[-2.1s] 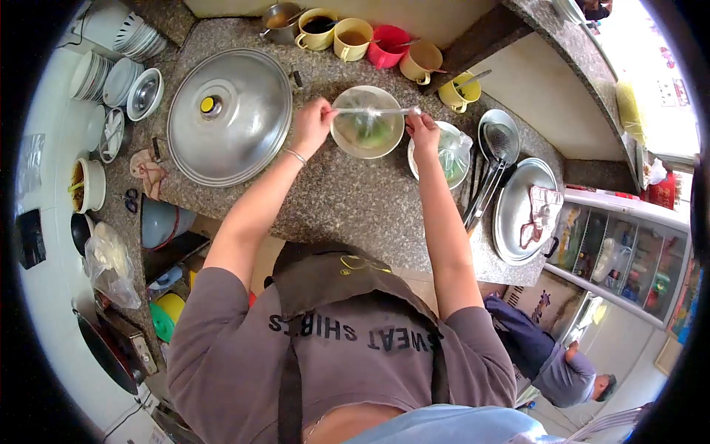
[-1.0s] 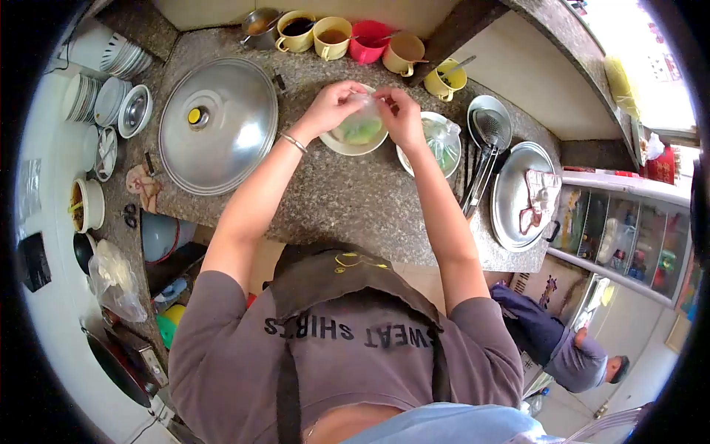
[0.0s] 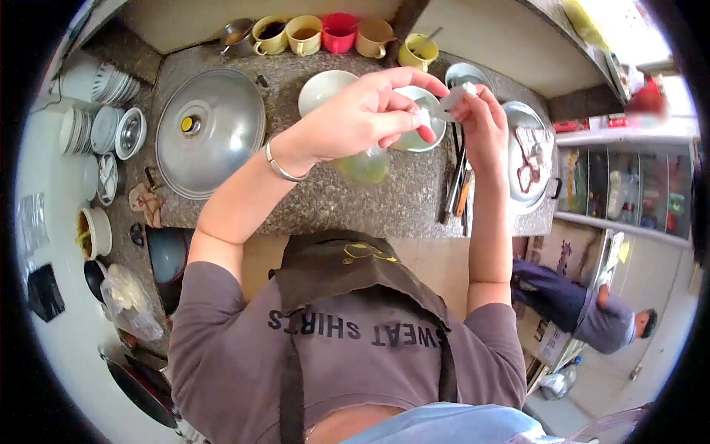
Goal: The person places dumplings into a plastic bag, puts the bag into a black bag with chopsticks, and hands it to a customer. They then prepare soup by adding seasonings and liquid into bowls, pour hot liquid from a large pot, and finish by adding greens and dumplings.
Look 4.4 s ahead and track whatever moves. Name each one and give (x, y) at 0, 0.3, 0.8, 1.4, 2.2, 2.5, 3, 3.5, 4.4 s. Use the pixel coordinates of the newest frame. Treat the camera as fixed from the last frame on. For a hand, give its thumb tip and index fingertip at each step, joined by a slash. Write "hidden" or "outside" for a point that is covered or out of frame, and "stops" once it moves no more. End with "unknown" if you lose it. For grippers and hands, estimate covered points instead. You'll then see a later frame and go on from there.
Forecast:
clear bag of dumplings and greens: (365, 163) (427, 229) (543, 314) (596, 282) (615, 150) (617, 99) (595, 34) (601, 19) (613, 29)
clear bag of dumplings and greens: (419, 131) (439, 227) (537, 318) (589, 290) (618, 156) (620, 105) (600, 38) (596, 14) (604, 23)
left hand: (421, 119)/(443, 98) (488, 203)/(506, 183) (562, 310)/(573, 295) (592, 240)/(590, 236) (592, 146)/(589, 144) (606, 93)/(604, 90) (591, 51)/(592, 49) (568, 35)/(570, 41) (579, 26)/(584, 30)
right hand: (469, 94)/(462, 97) (486, 188)/(473, 186) (554, 315)/(548, 315) (599, 292)/(598, 294) (623, 152)/(622, 153) (622, 97)/(622, 98) (599, 27)/(597, 26) outside unknown

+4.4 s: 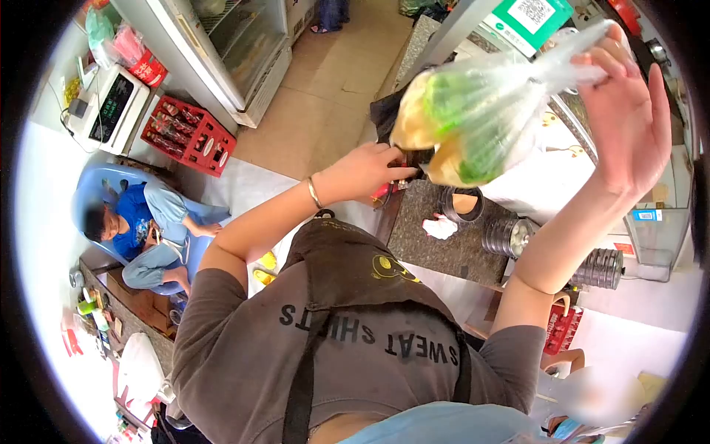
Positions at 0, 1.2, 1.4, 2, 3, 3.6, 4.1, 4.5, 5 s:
clear bag of dumplings and greens: (438, 105) (435, 115) (408, 98) (395, 104) hidden hidden hidden hidden hidden
clear bag of dumplings and greens: (483, 142) (456, 135) (430, 115) (417, 114) hidden hidden hidden hidden hidden
black plastic bag: (388, 114) (409, 101) (395, 101) (427, 125) (429, 139) (426, 128) (457, 136) (459, 369) outside
wrapped disposable chopsticks: (385, 189) (406, 138) hidden hidden hidden (399, 62) (466, 68) (483, 344) outside
left hand: (392, 195)/(410, 170) (381, 188)/(407, 181) (394, 192)/(418, 179) (411, 177)/(425, 158) (470, 105)/(475, 100) (450, 90)/(459, 89) (483, 137)/(503, 141) (454, 375)/(465, 380) outside
right hand: (655, 89)/(605, 25) (547, 72)/(522, 55) (511, 44)/(478, 30) (469, 52)/(452, 54) (486, 77)/(474, 77) (459, 72)/(459, 65) (504, 108)/(508, 106) (467, 378)/(467, 372) outside

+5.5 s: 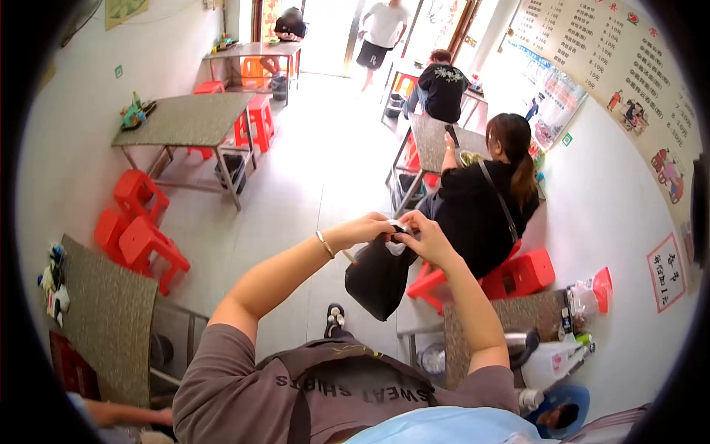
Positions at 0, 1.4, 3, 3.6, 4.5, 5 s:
black plastic bag: (379, 275) (356, 34) hidden hidden hidden hidden
left hand: (392, 232)/(388, 240) (356, 26)/(357, 28) (405, 250)/(410, 258) outside unknown
right hand: (400, 233)/(403, 224) (361, 23)/(360, 25) (244, 274)/(246, 271) outside unknown

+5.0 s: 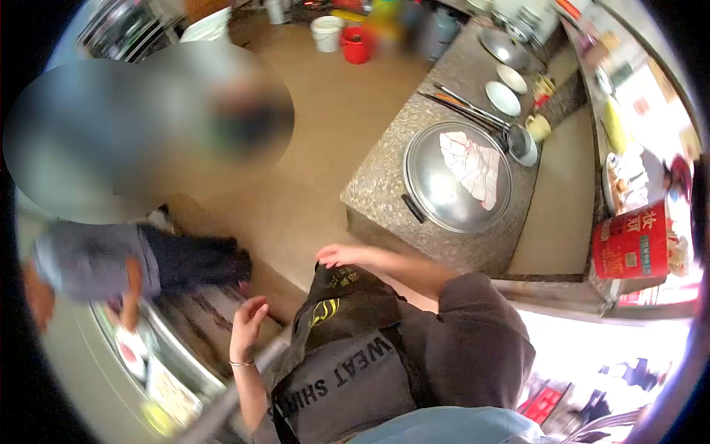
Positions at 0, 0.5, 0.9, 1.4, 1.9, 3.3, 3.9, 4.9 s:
empty clear plastic bag: hidden hidden hidden hidden hidden outside (486, 10) (498, 45)
left hand: (266, 307)/(265, 300) (261, 108)/(265, 109) (312, 33)/(314, 36) outside outside outside (486, 4)/(486, 7) (500, 47)/(508, 51)
right hand: (321, 260)/(317, 257) (262, 83)/(264, 83) (349, 42)/(354, 43) (417, 15)/(418, 19) (478, 13)/(479, 19) (491, 1)/(493, 4) (478, 8)/(482, 15) (509, 48)/(510, 52)

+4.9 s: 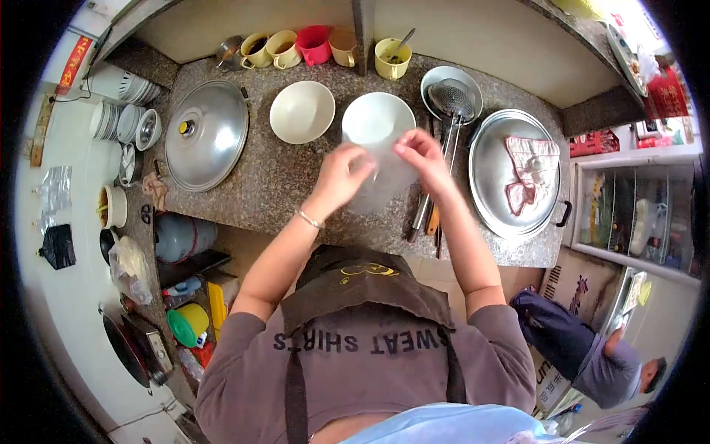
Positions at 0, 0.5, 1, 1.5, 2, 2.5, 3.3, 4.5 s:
empty clear plastic bag: (379, 175) (379, 131) (377, 125) (375, 140) (372, 155) (368, 149) (374, 162) (374, 162)
white bowl: (378, 122) (378, 122) (377, 126) (376, 140) (377, 161) stops
tan-yellow plastic mug: (344, 47) (344, 47) (344, 47) (344, 47) (344, 47) (344, 47) (347, 126) (338, 83)
left hand: (370, 165)/(363, 143) (343, 134)/(338, 126) (358, 116)/(345, 121) (357, 172)/(353, 159) (317, 180)/(307, 170) (353, 58)/(354, 61) (321, 155)/(319, 155) (319, 98)/(328, 105)
right hand: (399, 147)/(398, 143) (412, 112)/(412, 107) (387, 95)/(396, 96) (409, 161)/(408, 149) (425, 165)/(426, 156) (367, 151)/(371, 141) (376, 145)/(371, 136) (370, 144)/(389, 103)

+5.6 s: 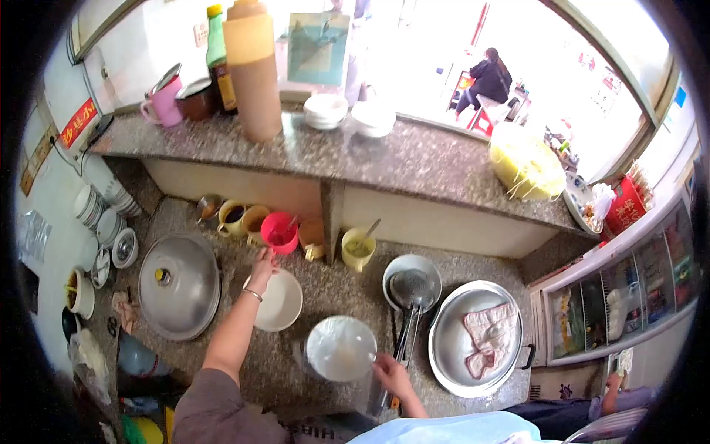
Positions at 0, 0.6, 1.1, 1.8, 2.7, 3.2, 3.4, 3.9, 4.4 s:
red plastic mug: (280, 232) (321, 334) (321, 361) (312, 347) (284, 233) stops
yellow mug of amber oil: (255, 223) (255, 223) (255, 223) (255, 223) (255, 223) (241, 236) (238, 269) (301, 362) (303, 368)
metal spoon: (287, 228) (327, 344) (366, 368) (318, 358) hidden hidden hidden hidden hidden
metal spoon: hidden hidden hidden hidden hidden hidden (240, 281) (322, 362) (352, 373)
left hand: (271, 246)/(276, 250) (298, 357)/(301, 354) (301, 381)/(303, 379) (284, 367)/(289, 366) (251, 238)/(248, 239) (234, 256)/(238, 259) (222, 295)/(227, 294) (290, 387)/(289, 378) (290, 388)/(290, 384)
right hand: (374, 366)/(379, 355) (350, 344)/(347, 340) (401, 375)/(394, 370) (342, 370)/(338, 360) (381, 363)/(384, 353) (369, 362)/(371, 353) (311, 352)/(326, 325) (347, 378)/(346, 376) (388, 398)/(382, 397)

